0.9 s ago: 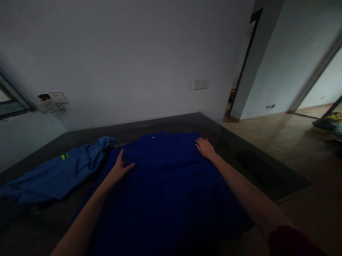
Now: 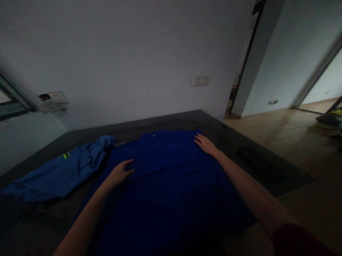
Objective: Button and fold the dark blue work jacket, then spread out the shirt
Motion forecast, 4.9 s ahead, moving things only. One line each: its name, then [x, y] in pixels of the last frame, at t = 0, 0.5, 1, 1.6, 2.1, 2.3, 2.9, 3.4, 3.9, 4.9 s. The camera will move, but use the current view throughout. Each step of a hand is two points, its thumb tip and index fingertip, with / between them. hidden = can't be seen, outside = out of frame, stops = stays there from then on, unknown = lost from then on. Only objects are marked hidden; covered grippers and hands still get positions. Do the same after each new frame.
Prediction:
left hand: [134, 168]/[134, 160] [131, 155]/[128, 144] [130, 168]/[129, 158] [128, 161]/[127, 154] [126, 173]/[128, 165] [126, 172]/[128, 165] [127, 165]/[120, 159] [131, 170]/[133, 165] [128, 177]/[132, 167] [143, 169]/[144, 159]
right hand: [196, 140]/[195, 136] [209, 129]/[207, 128] [199, 138]/[197, 134] [195, 145]/[196, 139] [195, 140]/[195, 136] [192, 137]/[192, 134] [190, 137]/[191, 134] [190, 137]/[190, 134] [188, 137]/[189, 134] [186, 140]/[188, 135]

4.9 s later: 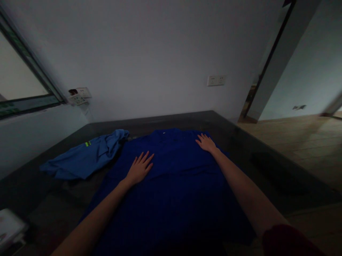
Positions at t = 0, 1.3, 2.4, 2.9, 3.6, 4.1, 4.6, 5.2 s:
dark blue work jacket: [172, 185] [174, 183] [174, 180] [175, 182] hidden hidden [175, 168] [172, 172]
right hand: [196, 140]/[198, 136] [199, 138]/[203, 134] [194, 147]/[196, 141] unknown

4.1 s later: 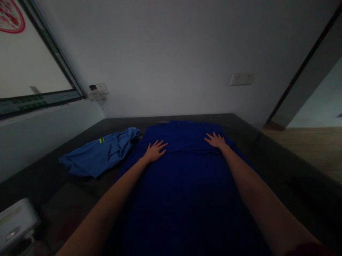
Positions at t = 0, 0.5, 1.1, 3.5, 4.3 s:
dark blue work jacket: hidden [187, 174] [184, 182] [183, 190] [178, 171]

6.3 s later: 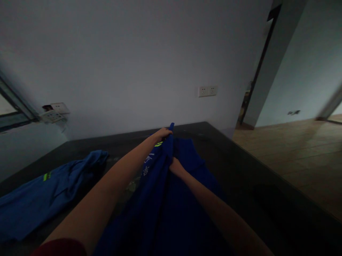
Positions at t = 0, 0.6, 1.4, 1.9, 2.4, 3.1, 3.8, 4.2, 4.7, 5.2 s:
dark blue work jacket: [168, 192] [161, 197] [184, 190] [184, 194] [175, 194] [176, 192] [163, 212] [164, 206] stops
left hand: [173, 135]/[172, 134] [146, 130]/[145, 132] [190, 146]/[187, 141] [196, 147]/[193, 146] [156, 149]/[154, 150] [156, 153]/[154, 153] unknown
right hand: [166, 163]/[162, 160] [162, 156]/[160, 149] [195, 157]/[191, 156] [199, 155]/[195, 151] [189, 151]/[189, 151] [194, 160]/[191, 156] [189, 182]/[187, 179] [145, 147]/[147, 148] [147, 154]/[146, 152] [146, 150]/[148, 150]

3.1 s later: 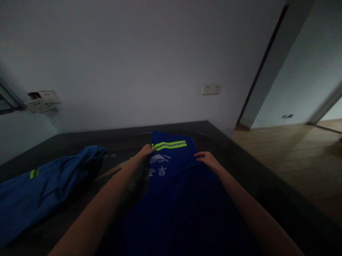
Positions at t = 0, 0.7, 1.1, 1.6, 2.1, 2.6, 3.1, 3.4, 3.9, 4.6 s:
dark blue work jacket: [176, 192] [164, 213] [163, 206] [162, 205] [161, 206] [160, 206] [160, 206] [160, 206] [164, 207] [164, 207]
right hand: [197, 160]/[194, 156] [194, 183]/[191, 180] [147, 144]/[149, 145] [148, 152]/[147, 149] [147, 147]/[149, 148] [148, 146]/[149, 145] [148, 145]/[149, 143] [149, 144]/[150, 142] [159, 142]/[158, 141] [173, 167]/[172, 158]

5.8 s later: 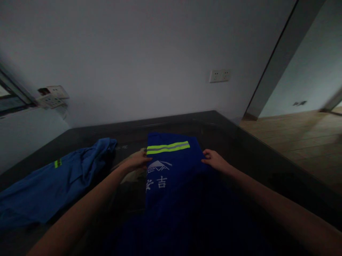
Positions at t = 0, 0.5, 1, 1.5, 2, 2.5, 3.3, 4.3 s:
dark blue work jacket: [179, 196] [173, 177] [169, 183] [175, 204] [171, 209] [178, 224] [179, 212] [182, 216]
right hand: [202, 161]/[201, 157] [189, 140]/[189, 136] [200, 144]/[195, 143] [205, 181]/[200, 179] [219, 216]/[211, 205] [240, 253]/[226, 237] outside/[230, 249] outside

